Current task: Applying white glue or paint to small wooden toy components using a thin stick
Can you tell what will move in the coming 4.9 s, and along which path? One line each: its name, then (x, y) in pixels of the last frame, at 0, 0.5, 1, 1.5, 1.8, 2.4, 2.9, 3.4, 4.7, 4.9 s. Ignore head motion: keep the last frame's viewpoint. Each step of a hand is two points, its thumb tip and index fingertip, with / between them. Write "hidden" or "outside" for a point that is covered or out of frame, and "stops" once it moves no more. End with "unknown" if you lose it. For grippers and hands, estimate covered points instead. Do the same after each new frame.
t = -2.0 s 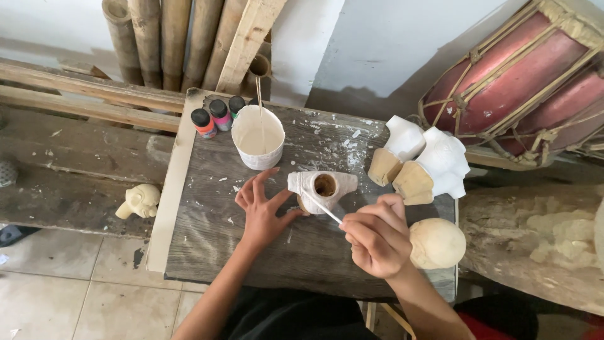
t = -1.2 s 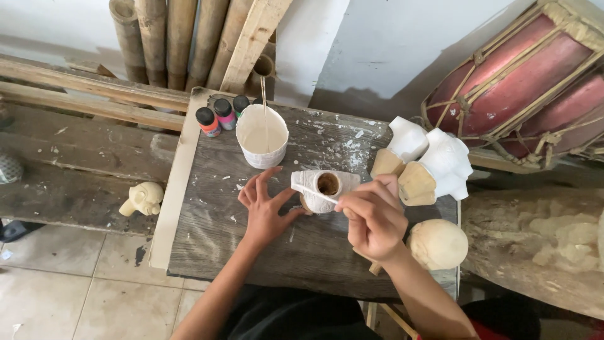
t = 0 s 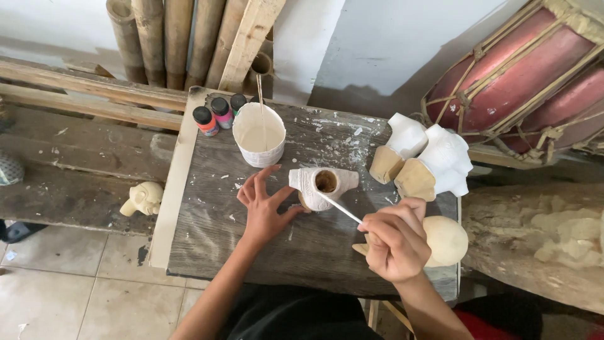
thin white paintbrush with blue end: (347, 213) (354, 187) (389, 168) (383, 166) (385, 170) (383, 172) (383, 172) (389, 170) (373, 163) (372, 162)
wooden doll torso with textured white coating: (322, 187) (323, 189) (323, 186) (323, 186) (325, 185) (327, 185) (333, 185) (342, 183) (324, 188) (322, 189)
left hand: (305, 209)/(295, 193) (306, 210)/(291, 192) (306, 209)/(294, 188) (305, 209)/(293, 188) (305, 209)/(293, 188) (306, 207)/(292, 189) (308, 208)/(293, 190) (313, 216)/(301, 189) (318, 227)/(296, 204) (317, 226)/(300, 207)
right hand: (377, 226)/(366, 224) (382, 191)/(365, 194) (435, 169)/(413, 172) (422, 194)/(412, 190) (417, 203)/(408, 193) (410, 204)/(401, 192) (410, 206)/(401, 194) (414, 204)/(407, 192) (398, 185)/(388, 175) (397, 183)/(387, 174)

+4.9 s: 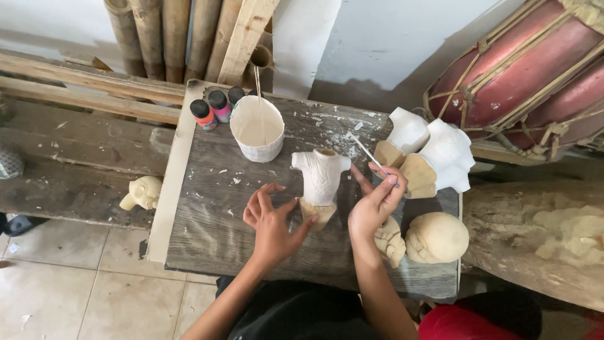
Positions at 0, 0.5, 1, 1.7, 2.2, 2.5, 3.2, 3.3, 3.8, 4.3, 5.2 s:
thin white paintbrush with blue end: (372, 158) (372, 157) (332, 170) (331, 170) (329, 175) (329, 174) (318, 175) (322, 175) (323, 173) (345, 174) (367, 179)
left hand: (316, 222)/(299, 203) (315, 214)/(298, 199) (313, 214)/(298, 201) (313, 212)/(297, 201) (312, 211)/(298, 202) (312, 210)/(298, 201) (311, 211)/(297, 201) (311, 212)/(297, 201) (313, 211)/(297, 202) (312, 209)/(297, 203) (312, 208)/(288, 192)
right hand: (397, 180)/(387, 170) (395, 177)/(384, 167) (346, 166)/(338, 167) (337, 168)/(329, 173) (334, 175)/(326, 180) (332, 172)/(325, 177) (321, 176)/(315, 179) (321, 176)/(316, 178) (328, 173)/(319, 179) (361, 178)/(349, 181) (395, 179)/(379, 183)

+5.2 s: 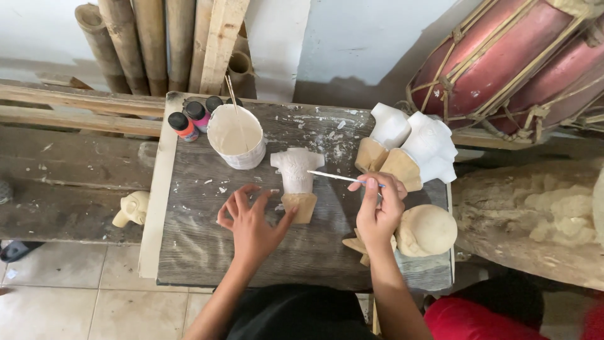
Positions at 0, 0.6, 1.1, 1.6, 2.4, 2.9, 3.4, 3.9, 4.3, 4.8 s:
thin white paintbrush with blue end: (345, 178) (333, 161) (325, 174) (311, 177) (326, 177) (337, 178) (339, 180) (340, 173) (348, 172) (348, 181)
left hand: (297, 211)/(273, 197) (298, 220)/(278, 196) (289, 213)/(280, 204) (277, 202)/(273, 204) (296, 212)/(268, 180) (297, 213)/(269, 178) (298, 213)/(269, 178) (296, 212)/(269, 178) (266, 192)/(260, 188) (268, 191)/(263, 194)
right hand: (372, 177)/(358, 181) (354, 146)/(344, 157) (340, 159)/(333, 172) (315, 164)/(313, 175) (343, 162)/(335, 174) (357, 166)/(347, 175) (360, 168)/(348, 177) (361, 168)/(350, 176) (387, 180)/(374, 173) (384, 186)/(376, 185)

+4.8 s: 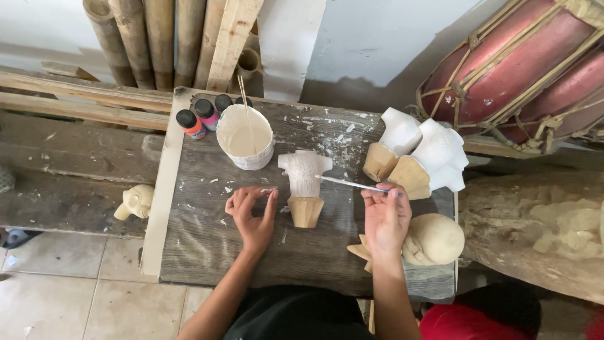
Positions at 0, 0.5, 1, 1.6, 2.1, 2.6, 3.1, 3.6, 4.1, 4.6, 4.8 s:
thin white paintbrush with blue end: (358, 185) (359, 181) (359, 181) (357, 180) (361, 181) (361, 181) (360, 180) (360, 180) (360, 180) (343, 165) (319, 144)
left hand: (277, 192)/(272, 194) (274, 191)/(272, 202) (275, 190)/(279, 192) (282, 191)/(278, 198) (264, 187)/(274, 186) (268, 187)/(274, 184) (281, 191)/(278, 194) (263, 187)/(274, 196) (269, 188)/(276, 187) (282, 190)/(276, 200) (284, 190)/(276, 201)
right hand: (394, 192)/(386, 190) (395, 190)/(385, 188) (396, 190)/(386, 186) (394, 188)/(385, 187) (397, 189)/(385, 185) (397, 189)/(384, 186) (397, 189)/(384, 186) (397, 189)/(386, 186) (397, 189)/(384, 185) (382, 171)/(367, 169) (352, 145)/(338, 142)

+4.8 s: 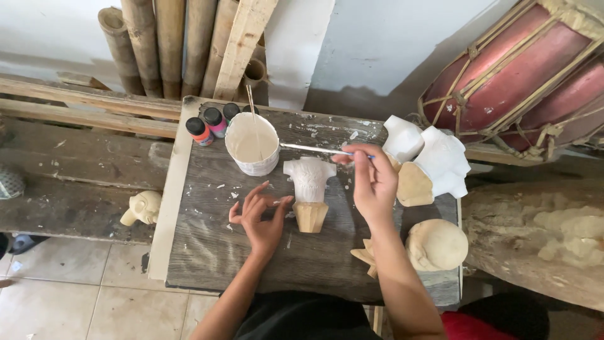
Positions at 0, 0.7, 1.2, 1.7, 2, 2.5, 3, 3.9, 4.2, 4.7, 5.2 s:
thin white paintbrush with blue end: (326, 151) (250, 141) (248, 144) (269, 129) (285, 124) (300, 128) (353, 155) (337, 176) (339, 178) (341, 175) (334, 184)
left hand: (290, 196)/(282, 207) (293, 200)/(289, 206) (295, 200)/(282, 212) (282, 194)/(281, 202) (287, 195)/(282, 205) (289, 196)/(280, 209) (281, 192)/(276, 203) (273, 193)/(273, 197) (274, 193)/(273, 196) (275, 193)/(273, 197) (282, 193)/(273, 204)
right hand: (357, 152)/(344, 149) (253, 139)/(256, 140) (249, 142)/(250, 143) (281, 117)/(278, 124) (307, 108)/(300, 115) (329, 107)/(319, 118) (385, 137)/(374, 145) (355, 158)/(348, 165) (359, 162)/(352, 169) (362, 163)/(352, 170) (352, 173)/(343, 182)

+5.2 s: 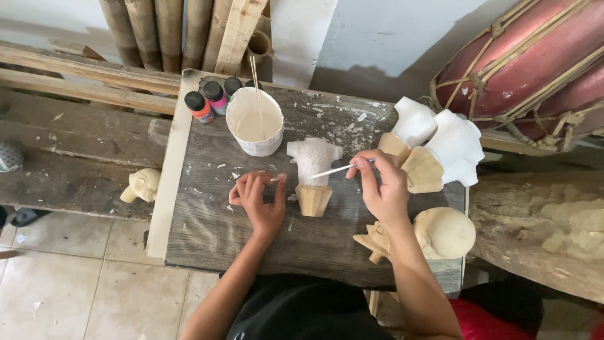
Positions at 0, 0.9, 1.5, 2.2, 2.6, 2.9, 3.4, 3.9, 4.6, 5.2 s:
thin white paintbrush with blue end: (342, 168) (356, 162) (359, 171) (362, 179) (369, 175) (365, 176) (352, 177) (342, 171) (340, 158) (321, 134)
left hand: (285, 175)/(276, 187) (275, 175)/(275, 184) (277, 175)/(275, 180) (278, 174)/(274, 180) (280, 175)/(275, 179) (281, 175)/(275, 179) (278, 175)/(274, 180) stops
right hand: (361, 157)/(351, 166) (382, 157)/(369, 162) (389, 164)/(376, 167) (393, 171)/(380, 176) (399, 175)/(385, 178) (395, 175)/(381, 179) (378, 170)/(367, 176) (366, 161)/(355, 169) (363, 150)/(352, 157) (333, 119)/(329, 132)

